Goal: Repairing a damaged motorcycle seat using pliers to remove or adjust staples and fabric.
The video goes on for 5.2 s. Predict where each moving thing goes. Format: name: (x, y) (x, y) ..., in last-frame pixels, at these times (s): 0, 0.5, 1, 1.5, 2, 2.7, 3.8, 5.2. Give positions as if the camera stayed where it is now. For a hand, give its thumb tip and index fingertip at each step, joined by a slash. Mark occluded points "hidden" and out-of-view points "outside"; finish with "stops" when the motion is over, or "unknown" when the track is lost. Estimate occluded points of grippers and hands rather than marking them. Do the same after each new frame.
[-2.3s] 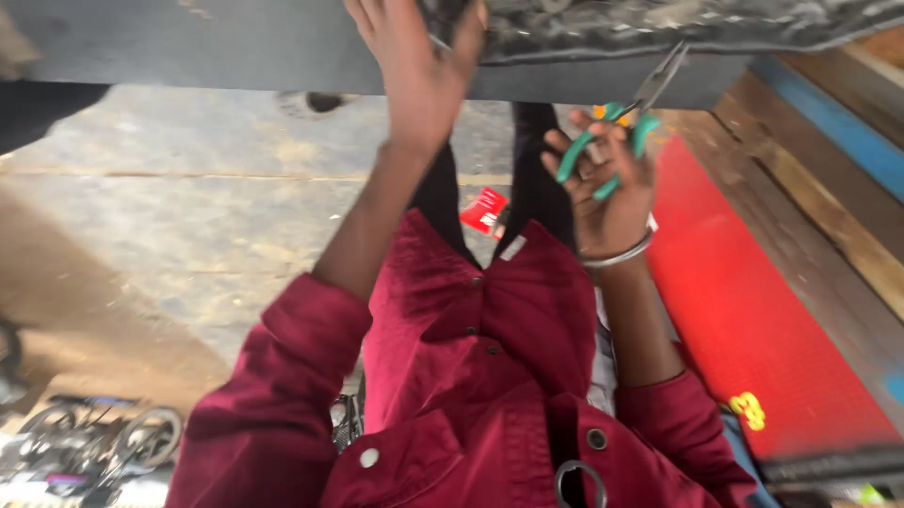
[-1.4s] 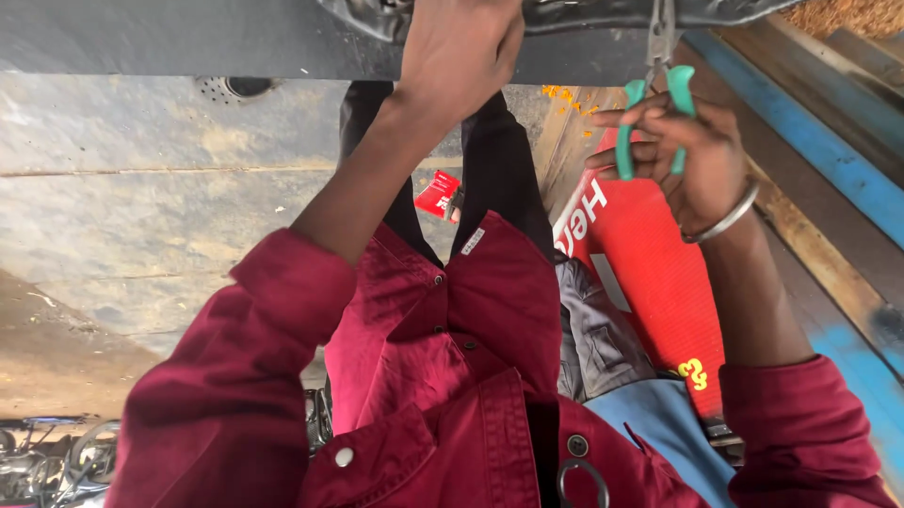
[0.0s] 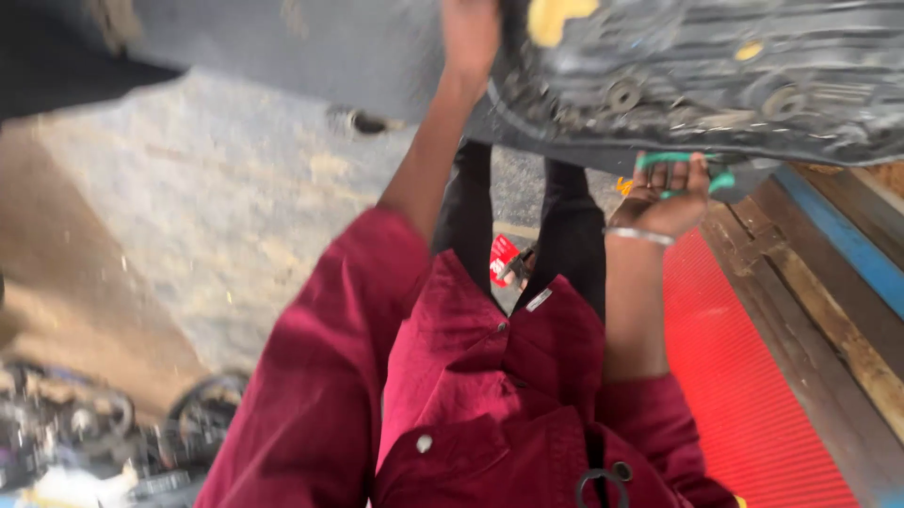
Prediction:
green-handled needle-nose pliers: (692, 171) (804, 162) (732, 196) (664, 228) (601, 221) (581, 173) (599, 200) (588, 189)
black motorcycle seat: (713, 71) (708, 87) (659, 136) (680, 144) (665, 152) (663, 158) hidden (612, 157)
left hand: outside (524, 73)/(528, 66) (559, 91)/(554, 73) (620, 123)/(590, 122) (586, 120)/(576, 128) (570, 123)/(566, 133) unknown
right hand: (704, 169)/(707, 160) (801, 153)/(804, 139) unknown

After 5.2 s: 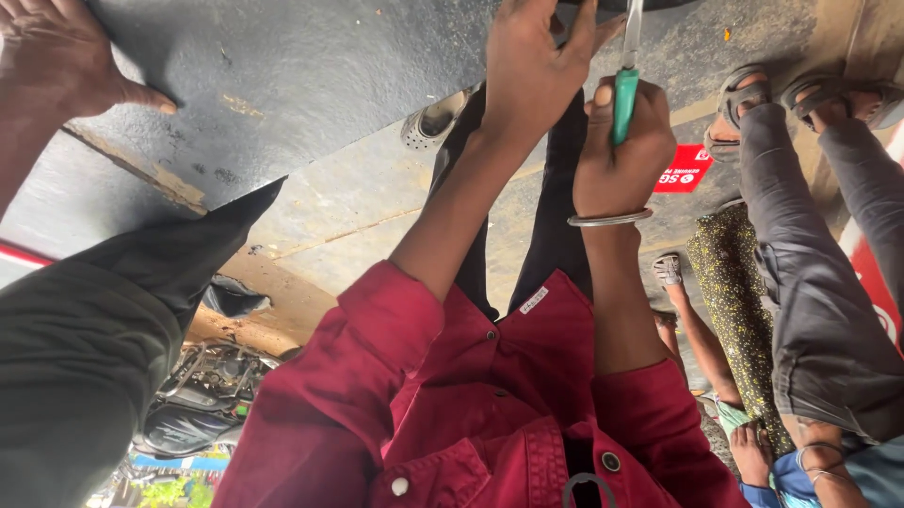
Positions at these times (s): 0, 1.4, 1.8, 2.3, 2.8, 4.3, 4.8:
green-handled needle-nose pliers: (627, 79) (591, 82) (586, 100) (604, 77) (614, 76) (595, 77) (610, 90)
black motorcycle seat: (643, 4) hidden (591, 11) (608, 15) (613, 14) hidden hidden
right hand: (600, 89)/(595, 93) (607, 91)/(578, 130) (605, 104)/(588, 161) (587, 85)/(572, 78) (583, 90)/(582, 82) (572, 82)/(580, 61) (587, 80)/(595, 68)

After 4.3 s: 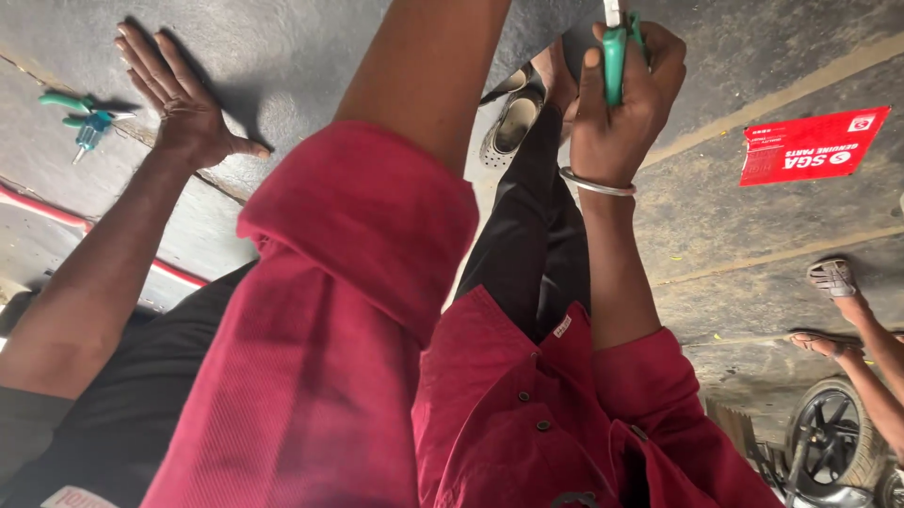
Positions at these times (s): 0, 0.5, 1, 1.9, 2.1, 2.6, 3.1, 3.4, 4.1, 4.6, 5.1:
green-handled needle-nose pliers: (616, 40) (634, 49) (629, 51) (644, 33) (630, 30) (615, 58) (577, 75) (608, 59) (617, 40) (620, 43) (627, 31)
left hand: (255, 148)/(150, 52) (253, 143)/(149, 57) (250, 140)/(150, 57) (262, 155)/(147, 53) (262, 157)/(148, 56) (262, 156)/(147, 58) (257, 157)/(144, 59) (256, 153)/(144, 55) (259, 154)/(147, 57) (259, 160)/(146, 55) (249, 104)/(145, 40)
right hand: (587, 51)/(597, 27) (598, 44)/(616, 30) (600, 40)/(613, 27) (601, 38)/(618, 54) (595, 45)/(609, 39) (598, 70)/(610, 91) (557, 111)/(544, 87) (577, 83)/(574, 58) (594, 55)/(593, 34) (589, 52)/(589, 48) (599, 28)/(605, 37)

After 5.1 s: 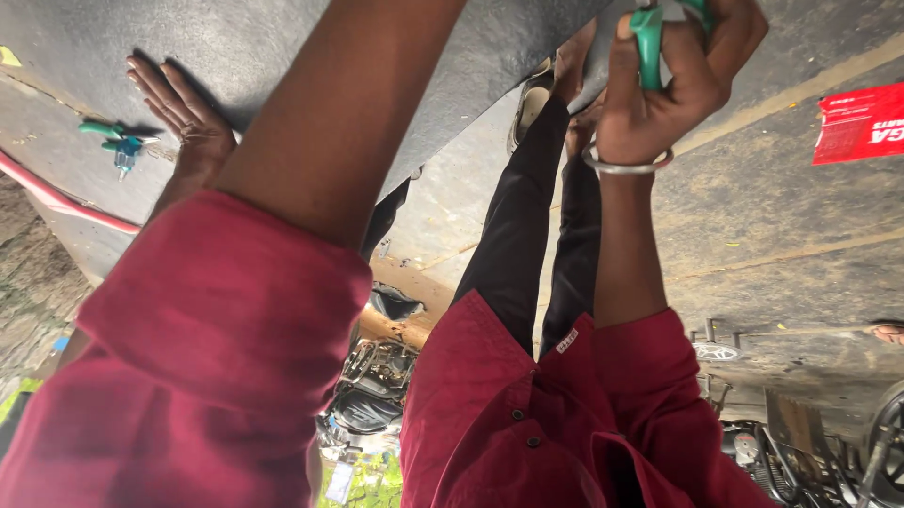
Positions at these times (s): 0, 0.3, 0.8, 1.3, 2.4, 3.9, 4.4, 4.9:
green-handled needle-nose pliers: (655, 27) (656, 32) (665, 46) (659, 59) (687, 94) outside outside hidden
left hand: (267, 117)/(161, 67) (250, 108)/(162, 65) (226, 95)/(155, 65) (241, 101)/(159, 79) unknown
right hand: (621, 27)/(629, 34) (621, 17)/(645, 51) (629, 25)/(654, 62) (610, 60)/(637, 87) (674, 136)/(635, 130) outside outside unknown

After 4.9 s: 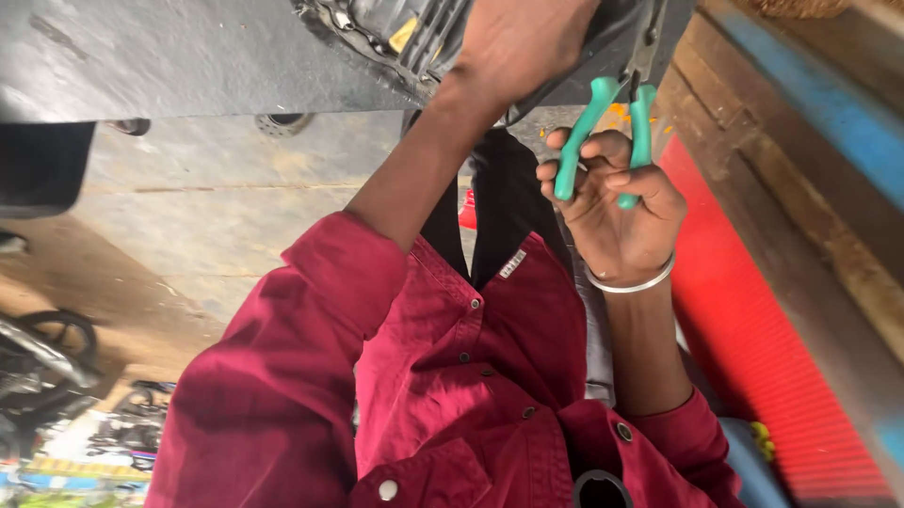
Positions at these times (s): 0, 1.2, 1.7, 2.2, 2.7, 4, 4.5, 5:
green-handled needle-nose pliers: (624, 96) (686, 1) (727, 34) outside outside (791, 6) (867, 35) (774, 4)
black motorcycle seat: (452, 37) outside outside outside outside outside outside outside
left hand: (578, 13)/outside (599, 19)/outside (608, 49)/outside (622, 54)/outside (642, 41)/outside (634, 35)/outside (625, 66)/outside (628, 43)/outside
right hand: (622, 177)/(593, 155) (663, 96)/(623, 50) (746, 64)/(717, 65) outside/(811, 11) outside (784, 48)/(807, 55) (810, 46)/(784, 56) (759, 40)/(754, 48)

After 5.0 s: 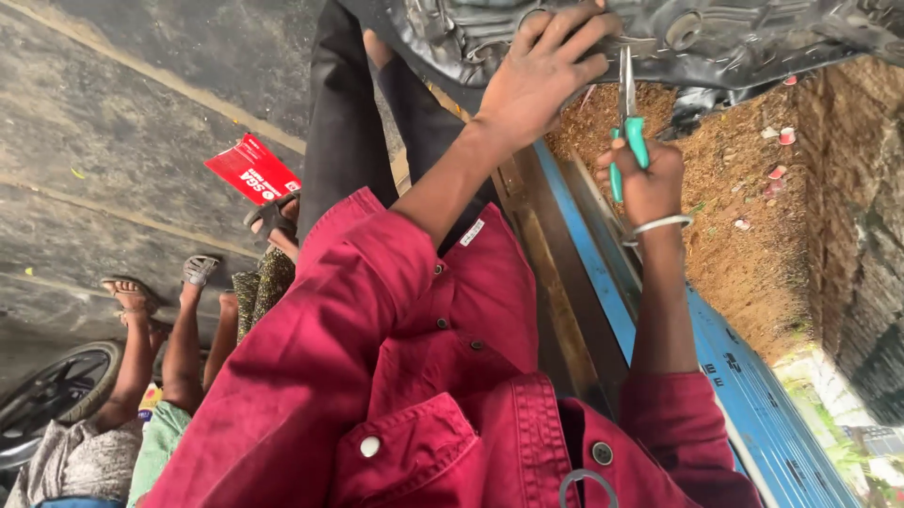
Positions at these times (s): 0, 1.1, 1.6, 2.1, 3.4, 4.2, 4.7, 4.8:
green-handled needle-nose pliers: (629, 124) (603, 108) (703, 125) (745, 48) hidden hidden (466, 154) (453, 156)
black motorcycle seat: (650, 34) (613, 54) outside outside (645, 68) (556, 51) outside outside
left hand: (560, 90)/(599, 56) (560, 90)/(597, 53) (555, 101)/(602, 66) outside (454, 48)/outside (428, 49)/outside (448, 69)/(439, 2) (444, 66)/outside
right hand: (615, 139)/(606, 142) (587, 115)/(571, 125) (672, 159)/(696, 110) (722, 74)/(700, 59) (704, 151)/(681, 121) (684, 86)/(691, 74) (453, 178)/(444, 175) (445, 177)/(436, 176)

